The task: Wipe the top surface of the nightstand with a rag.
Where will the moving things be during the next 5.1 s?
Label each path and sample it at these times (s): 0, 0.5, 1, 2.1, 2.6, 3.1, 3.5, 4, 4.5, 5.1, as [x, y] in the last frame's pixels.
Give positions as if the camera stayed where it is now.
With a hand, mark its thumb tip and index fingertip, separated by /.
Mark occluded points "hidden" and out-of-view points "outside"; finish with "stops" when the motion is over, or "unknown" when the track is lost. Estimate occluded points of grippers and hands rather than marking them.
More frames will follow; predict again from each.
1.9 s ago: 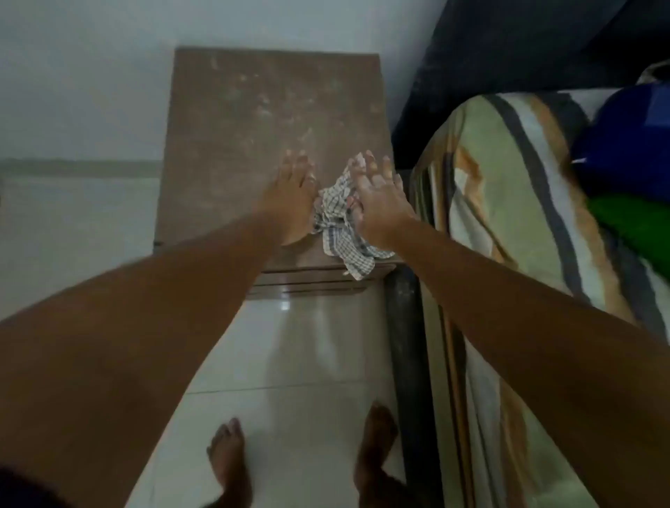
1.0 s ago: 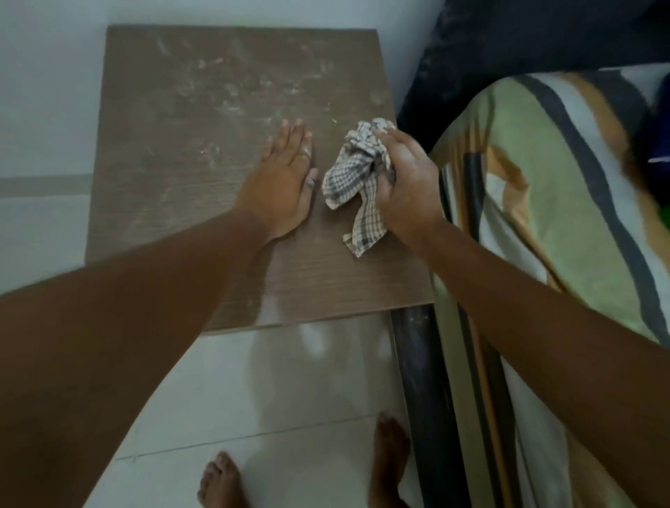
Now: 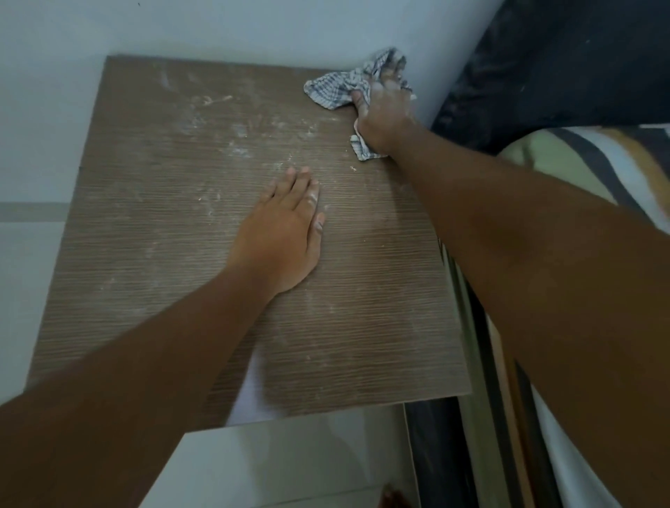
checkered cloth rag: [358, 92] [374, 167] [387, 285] [369, 145] [339, 97] [304, 162] [277, 276] [244, 395] [278, 211] [286, 88]
left hand: [316, 211]/[309, 178] [318, 212]/[313, 178] [320, 225]/[316, 187] [263, 179]/[262, 146] [258, 177]/[260, 146] [257, 180]/[258, 146] [253, 188]/[257, 154] [254, 184]/[258, 151] [193, 149]/[196, 121] [189, 154]/[195, 124]
right hand: [356, 93]/[374, 85] [383, 183]/[392, 150] [400, 310]/[406, 261] [393, 145]/[389, 128] [334, 96]/[361, 77] [307, 178]/[301, 153] [293, 301]/[282, 265] [286, 425]/[247, 391] [298, 175]/[288, 197] [286, 77]/[310, 65]

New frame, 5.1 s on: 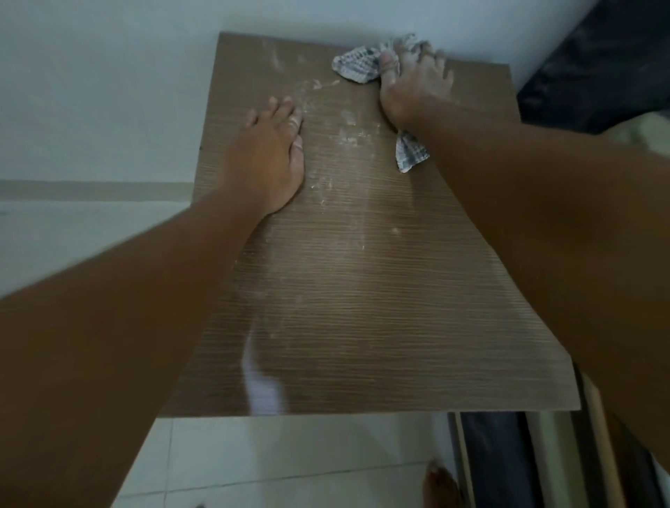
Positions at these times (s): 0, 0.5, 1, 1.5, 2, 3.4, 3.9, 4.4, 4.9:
checkered cloth rag: [379, 67] [333, 123] [313, 257] [291, 376] [305, 304] [264, 116] [238, 216] [206, 360] [210, 220]
left hand: [294, 136]/[296, 105] [292, 142]/[294, 105] [293, 150]/[295, 114] [294, 146]/[296, 108] [288, 142]/[293, 104] [235, 123]/[237, 86] [232, 120]/[248, 120] [231, 121]/[232, 88] [217, 95]/[214, 85]
right hand: [386, 55]/[404, 42] [339, 138]/[331, 110] [331, 270]/[318, 237] [321, 397]/[295, 356] [328, 303]/[311, 273] [266, 141]/[262, 112] [254, 240]/[240, 206] [243, 387]/[210, 354] [226, 212]/[213, 205]

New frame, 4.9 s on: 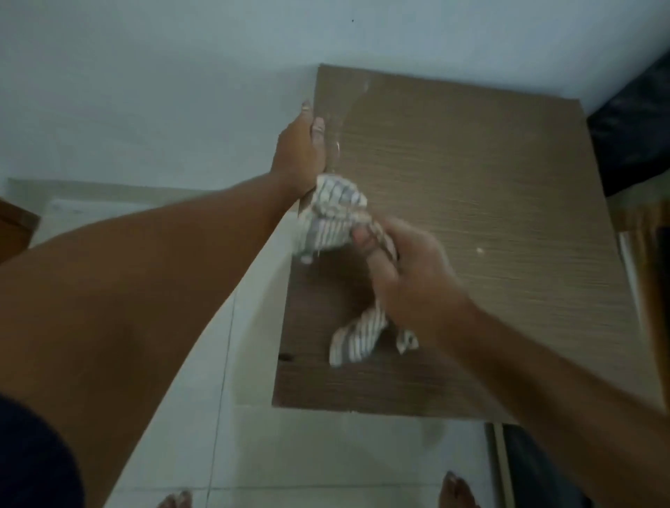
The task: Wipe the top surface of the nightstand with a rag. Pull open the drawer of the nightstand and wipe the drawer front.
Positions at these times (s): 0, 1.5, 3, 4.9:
checkered cloth rag: [340, 233] [306, 155] [291, 421] [329, 438]
brown wooden drawer: hidden hidden [450, 475] [405, 494]
left hand: [317, 121]/[310, 111] [292, 174]/[305, 182] [276, 409]/[282, 386] [280, 432]/[274, 419]
right hand: [358, 227]/[341, 220] [312, 175]/[300, 151] [333, 445]/[299, 413] [334, 454]/[332, 423]

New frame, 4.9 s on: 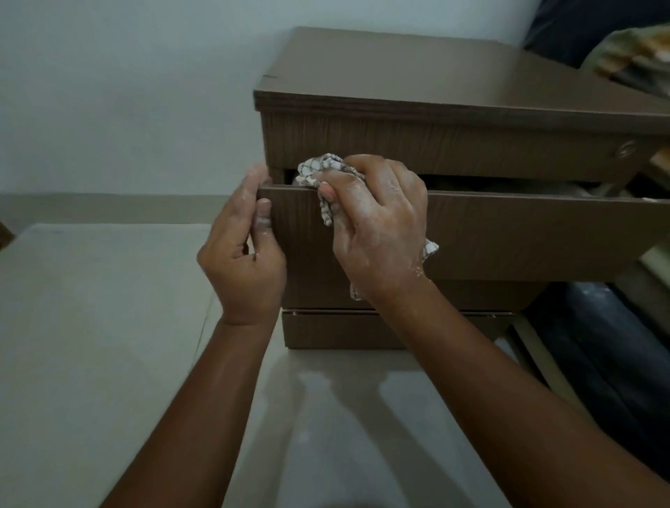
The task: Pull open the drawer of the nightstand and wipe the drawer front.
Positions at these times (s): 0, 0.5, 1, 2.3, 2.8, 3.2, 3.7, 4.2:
checkered cloth rag: [327, 178] [538, 191] outside [492, 187] [408, 205] [357, 211] [304, 218] [392, 218]
brown wooden drawer: [445, 237] [449, 238] [452, 239] [436, 232] [442, 214] stops
right hand: [334, 177]/[329, 173] [575, 189]/[546, 184] outside [531, 184]/[513, 167] [462, 176]/[454, 146] unknown

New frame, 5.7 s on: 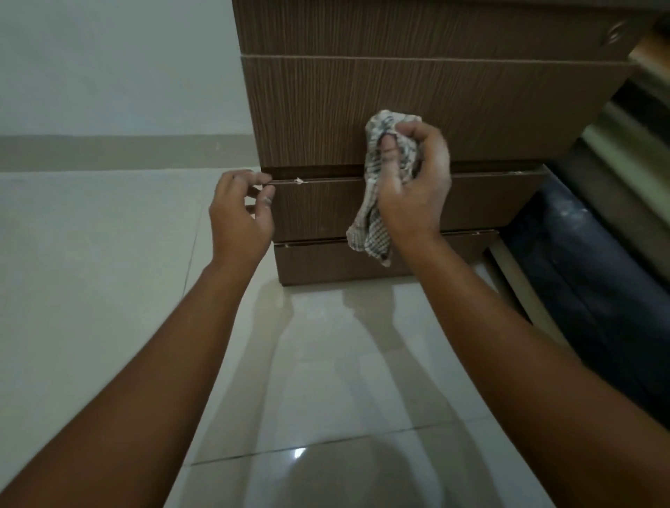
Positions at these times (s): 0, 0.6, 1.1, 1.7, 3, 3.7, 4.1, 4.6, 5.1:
checkered cloth rag: [381, 178] [286, 193] [378, 187] [510, 188] [301, 206] [453, 199] [524, 202] [437, 236] [331, 252]
brown wooden drawer: [403, 206] [397, 215] [397, 215] [392, 215] [393, 206] stops
left hand: [265, 189]/[266, 183] [260, 208]/[254, 182] [262, 211]/[259, 183] [267, 207]/[266, 183] [263, 221]/[256, 174] [270, 225]/[253, 176] [272, 227]/[252, 179] [275, 251]/[266, 241] [279, 259]/[275, 254]
right hand: [395, 142]/[401, 134] [287, 192]/[285, 173] [385, 190]/[380, 180] [524, 181]/[512, 176] [302, 224]/[284, 202] [433, 225]/[440, 185] [503, 214]/[538, 182] [450, 233]/[467, 203] [337, 246]/[326, 215]

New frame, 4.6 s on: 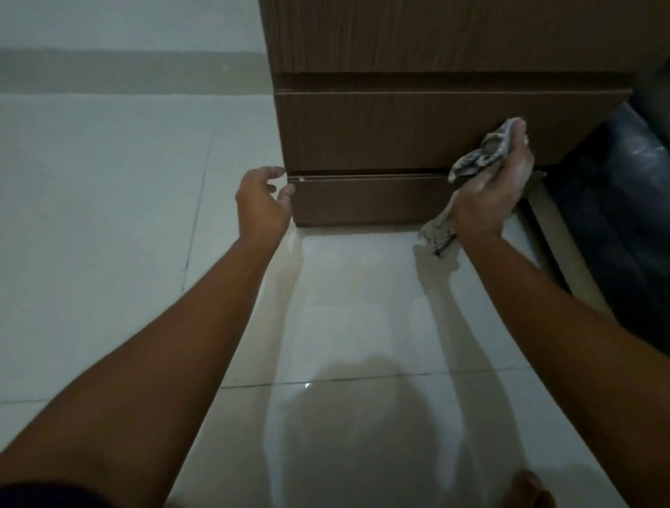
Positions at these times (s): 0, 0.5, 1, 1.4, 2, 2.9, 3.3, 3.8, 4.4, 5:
checkered cloth rag: [476, 173] [351, 186] [303, 191] [325, 192] [468, 198] [482, 189] [325, 199] [330, 205] [427, 200] [542, 186]
brown wooden drawer: [408, 200] [416, 205] [410, 217] [414, 214] [405, 216] [400, 199] [407, 195] stops
left hand: [289, 185]/[279, 172] [293, 194]/[289, 187] [280, 211]/[285, 200] [288, 212]/[287, 187] [287, 211]/[286, 188] [290, 191]/[275, 168] [295, 208]/[290, 174] [288, 215]/[288, 167] [292, 215]/[289, 171] [294, 217]/[292, 172]
right hand: [493, 168]/[521, 131] [358, 179]/[348, 140] [300, 204]/[292, 178] [331, 204]/[326, 187] [481, 206]/[479, 185] [510, 171]/[516, 159] [325, 203]/[318, 178] [338, 218]/[320, 202] [415, 225]/[413, 187] [503, 201]/[546, 166]

